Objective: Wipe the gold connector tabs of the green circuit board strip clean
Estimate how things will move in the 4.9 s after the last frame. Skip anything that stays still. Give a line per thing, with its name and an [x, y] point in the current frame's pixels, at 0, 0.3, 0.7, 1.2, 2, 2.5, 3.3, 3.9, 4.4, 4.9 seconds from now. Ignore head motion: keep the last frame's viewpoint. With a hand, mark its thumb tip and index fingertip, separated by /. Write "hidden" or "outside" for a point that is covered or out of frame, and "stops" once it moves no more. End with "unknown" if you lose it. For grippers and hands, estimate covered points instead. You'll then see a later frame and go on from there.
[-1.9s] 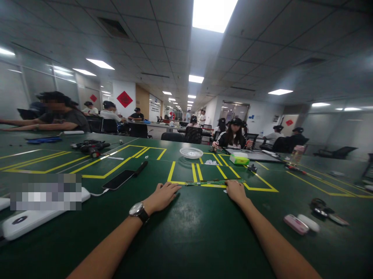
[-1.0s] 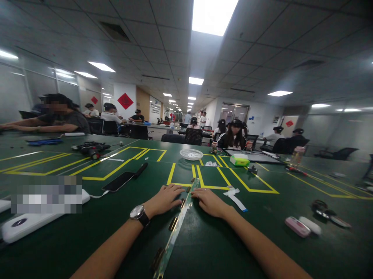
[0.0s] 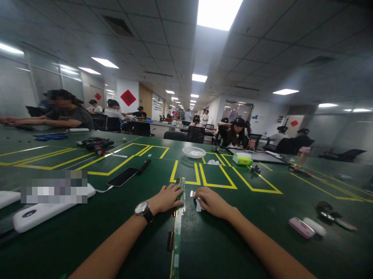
green circuit board strip: [178, 221] [178, 221] [179, 220] [179, 220] [179, 221] [180, 221] [178, 220] [178, 220] [203, 185] [212, 181]
white flat ribbon cable with blue tip: [199, 205] [197, 207] [196, 208] [197, 207] [197, 207] [195, 209] [198, 208] [199, 212] [227, 202] [229, 201]
right hand: [201, 200]/[195, 200] [199, 203]/[189, 200] [197, 204]/[187, 202] [198, 203]/[185, 201] [197, 204]/[187, 201] [197, 205]/[187, 202] [199, 204]/[185, 200] [199, 203]/[185, 202] [223, 187]/[219, 186] [226, 188]/[223, 182]

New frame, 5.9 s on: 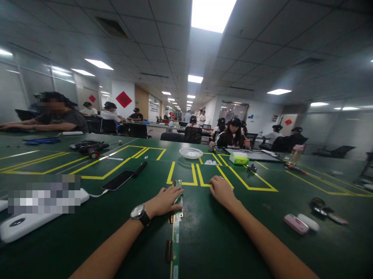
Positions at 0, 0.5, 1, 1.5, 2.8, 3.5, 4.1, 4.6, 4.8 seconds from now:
green circuit board strip: [177, 223] [175, 222] [175, 223] [175, 223] [174, 224] [175, 222] [197, 193] [219, 183] [218, 182]
white flat ribbon cable with blue tip: [207, 202] [192, 202] [188, 206] [192, 215] [191, 210] [194, 212] [213, 197] [233, 197] [233, 197]
right hand: [212, 187]/[210, 186] [195, 202]/[190, 198] [195, 204]/[189, 205] [193, 207]/[185, 203] [195, 205]/[180, 201] [195, 204]/[183, 204] [216, 190]/[209, 188] [233, 186]/[230, 184] [232, 188]/[229, 182]

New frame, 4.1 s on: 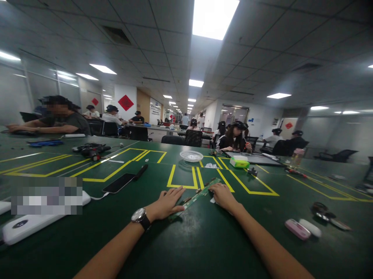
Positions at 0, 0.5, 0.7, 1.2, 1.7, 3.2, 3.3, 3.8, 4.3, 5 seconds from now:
green circuit board strip: [197, 196] [219, 186] [219, 185] [198, 201] [176, 229] [173, 229] stops
white flat ribbon cable with blue tip: [213, 200] [233, 201] [233, 201] [236, 196] [236, 196] [190, 216] [190, 216] [190, 216] stops
left hand: [184, 207]/[187, 189] [184, 210]/[188, 191] [185, 211]/[188, 192] [185, 203]/[189, 188] [183, 213]/[186, 196] [182, 212]/[180, 193] stops
right hand: [216, 194]/[209, 191] [233, 190]/[230, 187] [233, 192]/[229, 186] [217, 195]/[210, 191] [209, 193]/[204, 190] [192, 212]/[178, 208] [192, 212]/[178, 207] [192, 212]/[177, 206] [192, 212]/[178, 206] [191, 208]/[181, 203]

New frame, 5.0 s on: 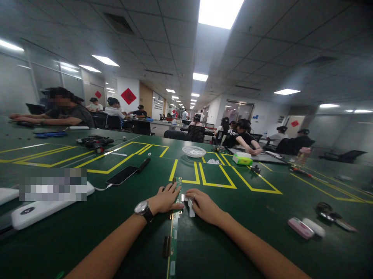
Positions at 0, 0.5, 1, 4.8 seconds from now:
green circuit board strip: [175, 222] [174, 224] [175, 221] [180, 206]
white flat ribbon cable with blue tip: [191, 208] [192, 209] [193, 208] [200, 207]

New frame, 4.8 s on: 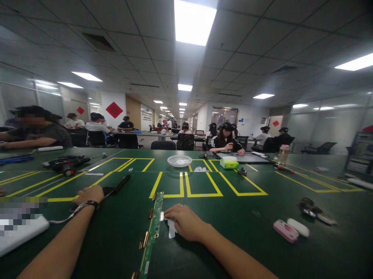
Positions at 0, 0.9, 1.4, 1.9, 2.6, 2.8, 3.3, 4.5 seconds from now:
green circuit board strip: [154, 228] [151, 239] [157, 235] [160, 234] [156, 235] [159, 232] [162, 228] [159, 234]
white flat ribbon cable with blue tip: [171, 227] [170, 229] [174, 225] [211, 207] [214, 204] [214, 204] [214, 204] [173, 223]
right hand: [177, 223]/[162, 220] [176, 222]/[161, 221] [179, 218]/[166, 217] [212, 194]/[210, 195] [167, 233]/[156, 226] [168, 230]/[159, 225] [185, 206]/[180, 200] [177, 215]/[168, 212]

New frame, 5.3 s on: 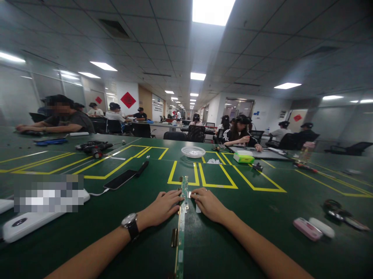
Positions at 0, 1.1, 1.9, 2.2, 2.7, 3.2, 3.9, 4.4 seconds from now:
green circuit board strip: [182, 215] [183, 213] [226, 183] [226, 183] [226, 183] [178, 220] [177, 223] [176, 228]
white flat ribbon cable with blue tip: [198, 207] [199, 206] [242, 198] [241, 198] [241, 199] [244, 199] [225, 206] [191, 206]
left hand: [181, 207]/[186, 199] [182, 206]/[188, 198] [177, 202]/[182, 192] [178, 203]/[183, 195] [179, 204]/[183, 196] [177, 206]/[183, 196] [178, 210]/[177, 194] [178, 212]/[179, 196]
right hand: [196, 201]/[189, 197] [196, 200]/[185, 197] [239, 186]/[233, 183] [239, 186]/[236, 184] [236, 184]/[235, 183] [187, 215]/[178, 210] [201, 197]/[196, 195] [189, 205]/[186, 203]

